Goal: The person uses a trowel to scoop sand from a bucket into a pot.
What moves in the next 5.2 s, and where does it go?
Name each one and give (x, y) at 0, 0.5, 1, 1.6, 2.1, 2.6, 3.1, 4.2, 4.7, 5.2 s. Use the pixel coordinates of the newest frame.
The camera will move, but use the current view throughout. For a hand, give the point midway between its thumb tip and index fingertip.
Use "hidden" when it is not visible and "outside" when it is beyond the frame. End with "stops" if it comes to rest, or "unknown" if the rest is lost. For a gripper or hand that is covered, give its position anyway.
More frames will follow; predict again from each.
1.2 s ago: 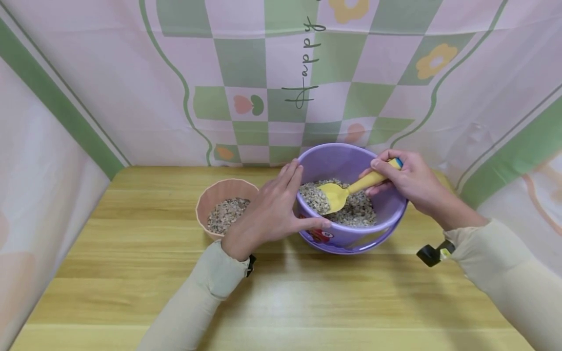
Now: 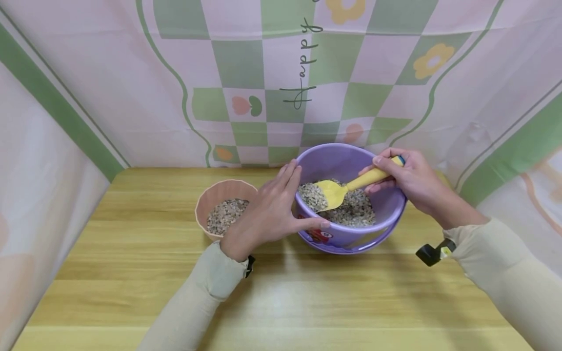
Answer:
yellow plastic trowel: (351, 185) (352, 185) (354, 183) (359, 180) (364, 178) (371, 174) (375, 171) (358, 169) (342, 170) (328, 172)
right hand: (382, 166) (385, 164) (389, 162) (398, 160) (405, 158) (415, 155) (420, 152) (405, 145) (386, 146) (371, 148)

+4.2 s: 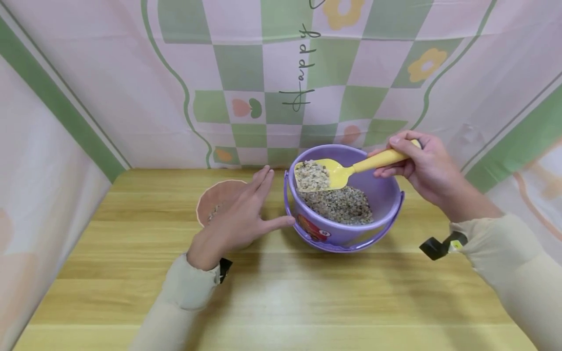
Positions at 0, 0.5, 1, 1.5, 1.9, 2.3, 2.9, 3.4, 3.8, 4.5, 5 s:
yellow plastic trowel: (355, 169) (340, 170) (326, 172) (313, 172) (300, 175) (289, 178) (278, 180) (271, 178) (263, 178) (266, 176) (296, 165)
left hand: (294, 194) (268, 198) (251, 200) (240, 206) (235, 206) (233, 207) unknown
right hand: (400, 146) (382, 147) (368, 149) (352, 148) (337, 150) (322, 151) (306, 155) (293, 156) (282, 165) (290, 161) (327, 145)

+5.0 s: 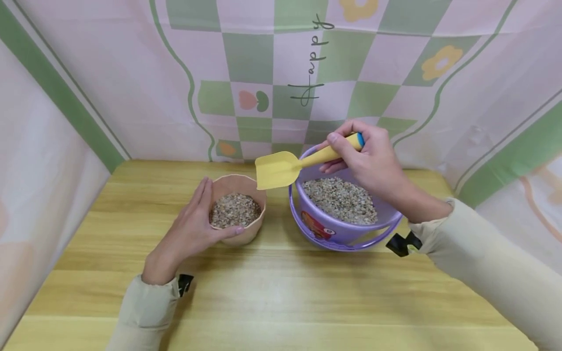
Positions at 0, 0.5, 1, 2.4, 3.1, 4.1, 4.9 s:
yellow plastic trowel: (306, 162) (337, 157) (369, 156) (395, 168) (395, 172) (393, 176) (385, 182)
right hand: (339, 142) (378, 136) (417, 138) (424, 149) (413, 152) (405, 157) (401, 166)

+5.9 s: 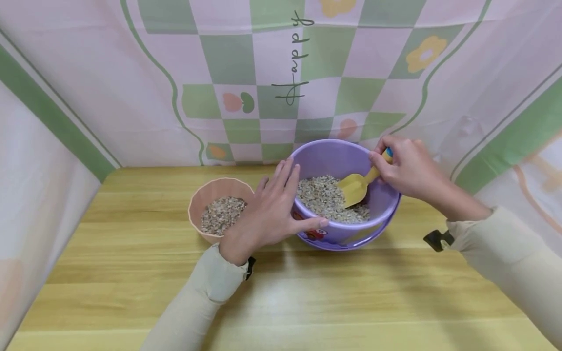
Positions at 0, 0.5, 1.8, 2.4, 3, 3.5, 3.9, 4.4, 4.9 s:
yellow plastic trowel: (368, 178) (358, 180) (351, 183) (348, 183) stops
right hand: (383, 159) (372, 162) stops

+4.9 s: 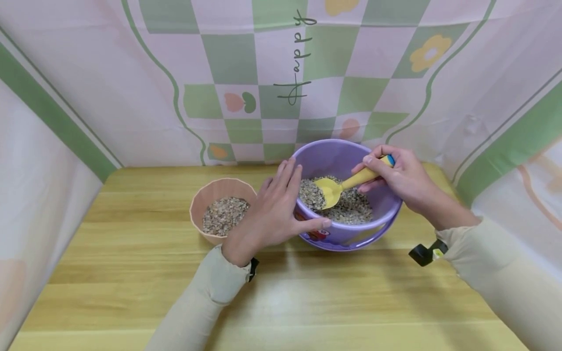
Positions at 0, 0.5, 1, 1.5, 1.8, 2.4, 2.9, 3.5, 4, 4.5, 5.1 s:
yellow plastic trowel: (347, 183) (346, 184) (347, 184) (349, 183) (349, 183) (355, 182) (366, 179) (375, 175) (376, 169) (367, 168) (342, 168)
left hand: (326, 191) (325, 191) (325, 191) (325, 191) (325, 191) (325, 190) (325, 190) (325, 190) (322, 190) (302, 193) (256, 193)
right hand: (375, 163) (377, 163) (378, 164) (383, 163) (385, 162) (397, 162) (413, 160) (426, 159) (429, 153) (419, 147) (391, 147)

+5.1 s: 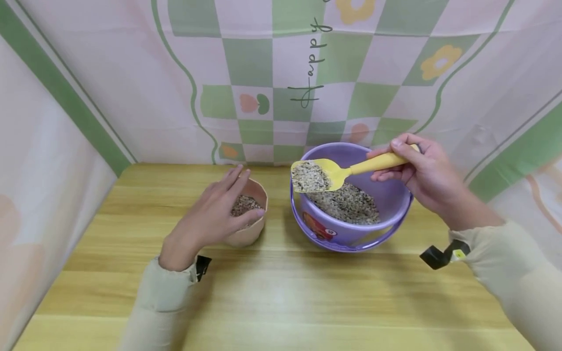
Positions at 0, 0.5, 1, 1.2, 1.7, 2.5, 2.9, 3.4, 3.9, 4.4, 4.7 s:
yellow plastic trowel: (353, 170) (325, 171) (305, 173) (298, 175) (284, 181) (281, 178) (288, 176) (291, 178) (311, 172) (346, 167) (366, 166)
left hand: (268, 191) (250, 198) (242, 204) stops
right hand: (401, 150) (372, 148) (347, 149) (337, 151) (313, 157) (303, 169) (310, 170) (318, 162) (350, 149) (393, 144) (414, 148)

